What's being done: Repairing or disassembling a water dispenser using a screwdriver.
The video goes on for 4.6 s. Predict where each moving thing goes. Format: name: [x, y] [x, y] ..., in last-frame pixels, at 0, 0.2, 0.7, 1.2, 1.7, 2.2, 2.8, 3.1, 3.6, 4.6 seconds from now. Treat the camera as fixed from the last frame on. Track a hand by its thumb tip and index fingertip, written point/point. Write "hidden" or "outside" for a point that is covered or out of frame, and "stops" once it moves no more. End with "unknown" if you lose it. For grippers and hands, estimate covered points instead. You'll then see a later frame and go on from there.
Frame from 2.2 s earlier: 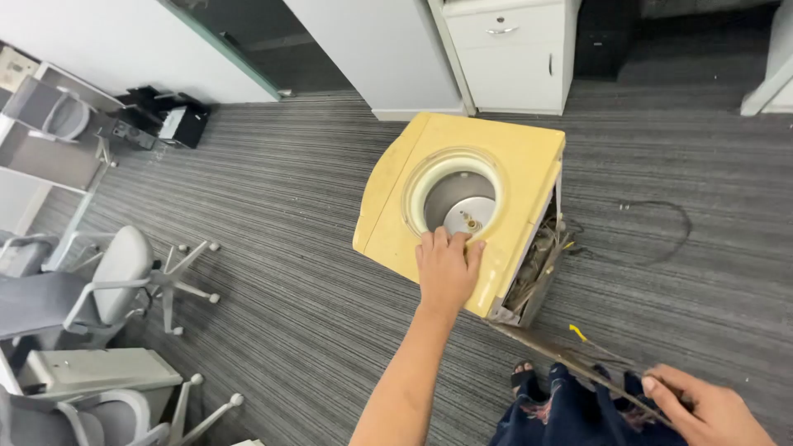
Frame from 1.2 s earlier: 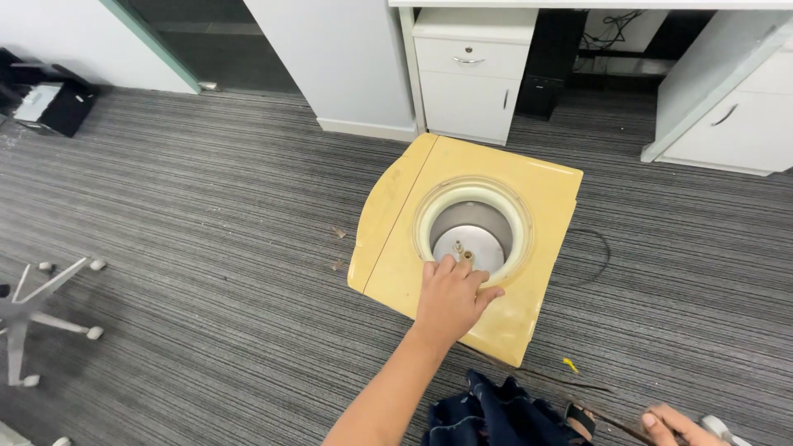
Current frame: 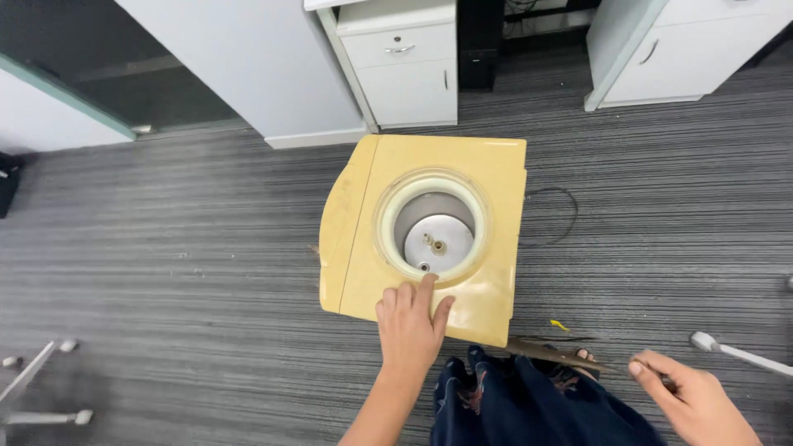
blue-handled screwdriver: hidden hidden hidden hidden hidden hidden hidden hidden [742, 396] [702, 380]
rusty wire condenser grille: [560, 357] [548, 351] [536, 342] [522, 339] [521, 338] [524, 337] [526, 333] [525, 333] [495, 331] [495, 331]
left hand: [452, 301]/[432, 275] [454, 303]/[428, 266] [488, 337]/[471, 278] [479, 325]/[464, 270] [472, 319]/[460, 270] [481, 324]/[468, 276] [499, 325]/[467, 279] [512, 336]/[475, 294] [613, 386]/[620, 407] [540, 404]/[557, 416]
right hand: [632, 366]/[633, 369] [618, 367]/[620, 377] [628, 381]/[623, 385] [665, 377]/[658, 383] [680, 374]/[674, 383] [678, 367]/[669, 370] [692, 377]/[679, 383] [697, 385]/[691, 396] [642, 409]/[630, 392] [683, 385]/[675, 375]

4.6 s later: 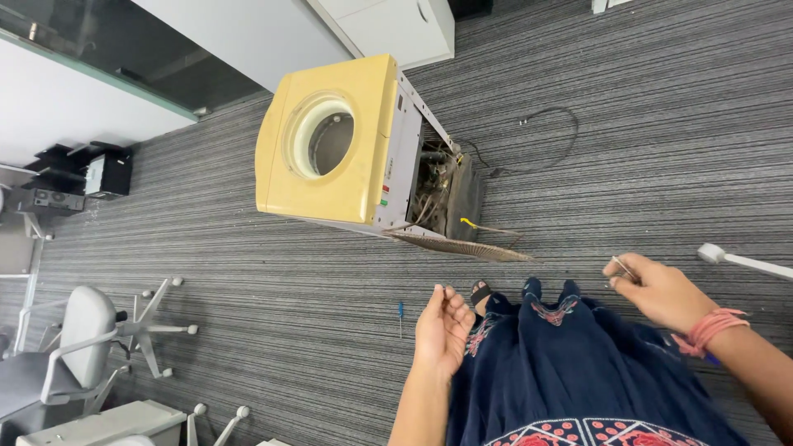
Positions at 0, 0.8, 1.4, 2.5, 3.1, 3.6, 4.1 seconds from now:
yellow dispenser top cover: [327, 141] [327, 141] [340, 137] [350, 121] [353, 141] [302, 151] [326, 147]
blue-handled screwdriver: [634, 276] [693, 316] [488, 257] [402, 220] [406, 249] [362, 263] [367, 271]
left hand: [437, 286]/[449, 295] [389, 287]/[391, 284] [380, 208]/[338, 167] [345, 123]/[341, 147] [359, 169]/[338, 182] [292, 164]/[298, 186] [329, 170]/[331, 183]
right hand: [610, 281]/[610, 274] [678, 282]/[668, 283] [464, 257]/[453, 247] [386, 231]/[378, 214] [398, 255]/[403, 228] [360, 273]/[363, 230] [370, 286]/[370, 238]

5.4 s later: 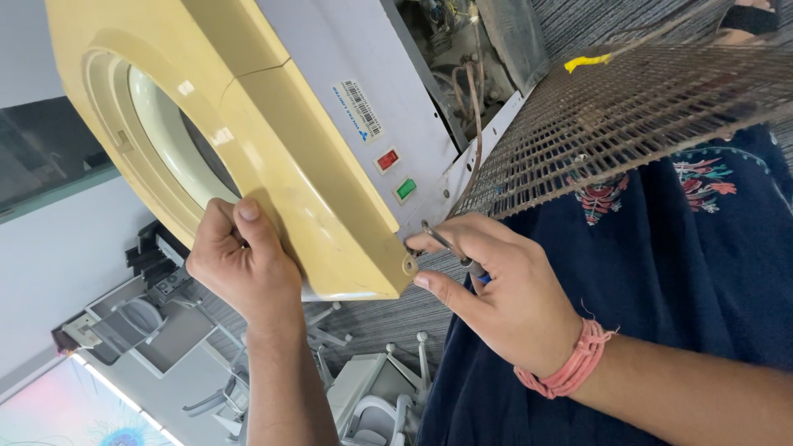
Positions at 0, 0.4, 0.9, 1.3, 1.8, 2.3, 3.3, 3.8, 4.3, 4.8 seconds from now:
yellow dispenser top cover: [217, 142] [206, 134] [201, 167] [184, 174] [186, 174] [174, 204] [145, 196] outside [154, 211] [157, 212]
blue-handled screwdriver: [468, 264] [464, 288] [446, 276] [421, 276] [425, 270] [378, 320] [486, 263] [509, 249] [433, 260] [437, 287]
left hand: [242, 193]/[250, 242] [248, 198]/[251, 244] [269, 199]/[263, 247] [259, 207]/[258, 253] [261, 206]/[261, 247] [225, 227]/[259, 230] [121, 268]/[215, 240] outside/[49, 364] [224, 261]/[233, 261] [231, 263]/[238, 259]
right hand: [422, 279]/[420, 241] [426, 295]/[416, 257] [387, 321]/[410, 262] [367, 325]/[405, 279] [367, 319]/[406, 282] [350, 356]/[371, 331] [444, 286]/[447, 266] [469, 271]/[478, 256] [481, 300]/[399, 252] [451, 303]/[396, 273]

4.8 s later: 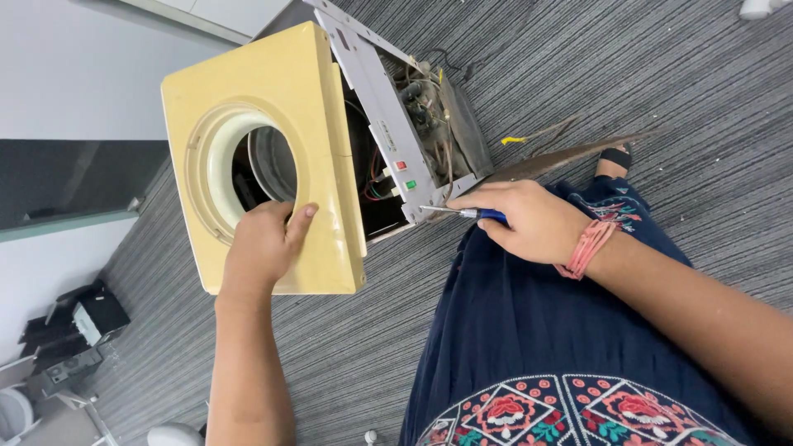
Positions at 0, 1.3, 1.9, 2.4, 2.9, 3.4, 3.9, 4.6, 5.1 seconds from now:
yellow dispenser top cover: [260, 167] [287, 168] stops
blue-handled screwdriver: [475, 213] [475, 204] [472, 204] [474, 202] [480, 210] [485, 214] [496, 205] [476, 197] [473, 201]
left hand: [313, 208]/[302, 219] [426, 217]/[415, 208] [424, 215]/[414, 208] [425, 219]/[415, 211] [429, 221]/[416, 206] [435, 220]/[424, 207] [441, 219]/[431, 206] stops
right hand: [482, 226]/[448, 204] [497, 211]/[461, 196] [496, 209]/[461, 196] [497, 206]/[463, 195] [487, 209]/[468, 222] [498, 219]/[474, 213] [512, 207]/[480, 197] [506, 194]/[470, 186] [490, 203]/[470, 189]

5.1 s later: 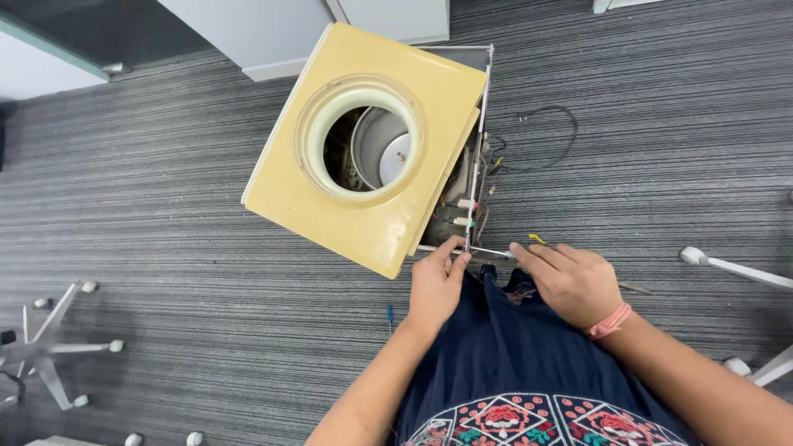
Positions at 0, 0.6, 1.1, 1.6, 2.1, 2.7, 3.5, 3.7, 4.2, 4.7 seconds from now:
blue-handled screwdriver: [511, 255] [509, 258] [511, 254] [507, 250] [513, 251] [511, 250] [559, 221] [595, 208] [634, 185] [594, 222]
left hand: [468, 255]/[467, 242] [458, 253]/[461, 242] [459, 249]/[462, 242] [459, 248]/[461, 243] [460, 248]/[463, 242] [460, 244]/[463, 238] [464, 240]/[462, 236] [467, 238]/[466, 236] [470, 243]/[465, 239] [458, 237]/[449, 229]
right hand: [524, 265]/[513, 245] [522, 268]/[508, 242] [522, 273]/[514, 242] [522, 270]/[514, 241] [522, 267]/[518, 241] [524, 272]/[515, 241] [567, 233]/[561, 217] [595, 217]/[592, 201] [640, 212]/[623, 182] [611, 238]/[585, 211]

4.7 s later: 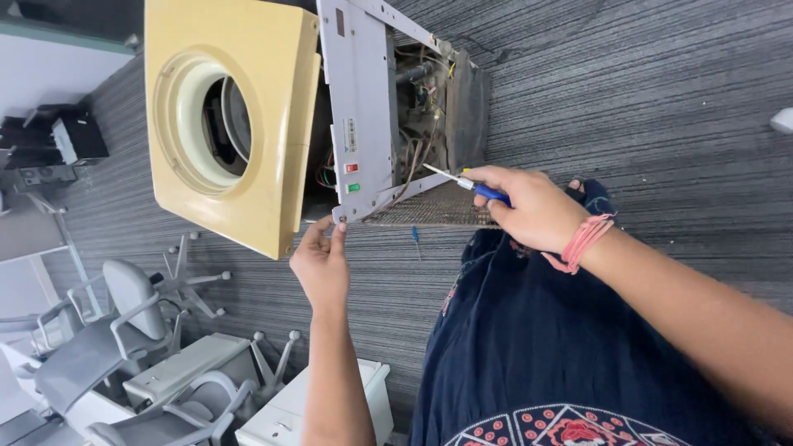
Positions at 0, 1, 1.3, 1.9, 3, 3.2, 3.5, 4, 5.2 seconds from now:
blue-handled screwdriver: [472, 186] [361, 186] [373, 181] [328, 280] [368, 34] [354, 10] [353, 4] [350, 4] outside
left hand: [342, 225]/[335, 217] [337, 229]/[337, 222] [344, 232]/[343, 221] [354, 230]/[361, 235] [271, 25]/[273, 15] outside outside outside outside
right hand: [491, 203]/[463, 174] [346, 216]/[348, 216] [357, 216]/[360, 214] [335, 291]/[325, 277] [382, 55]/[369, 27] [367, 25]/outside [367, 21]/outside [365, 21]/outside outside

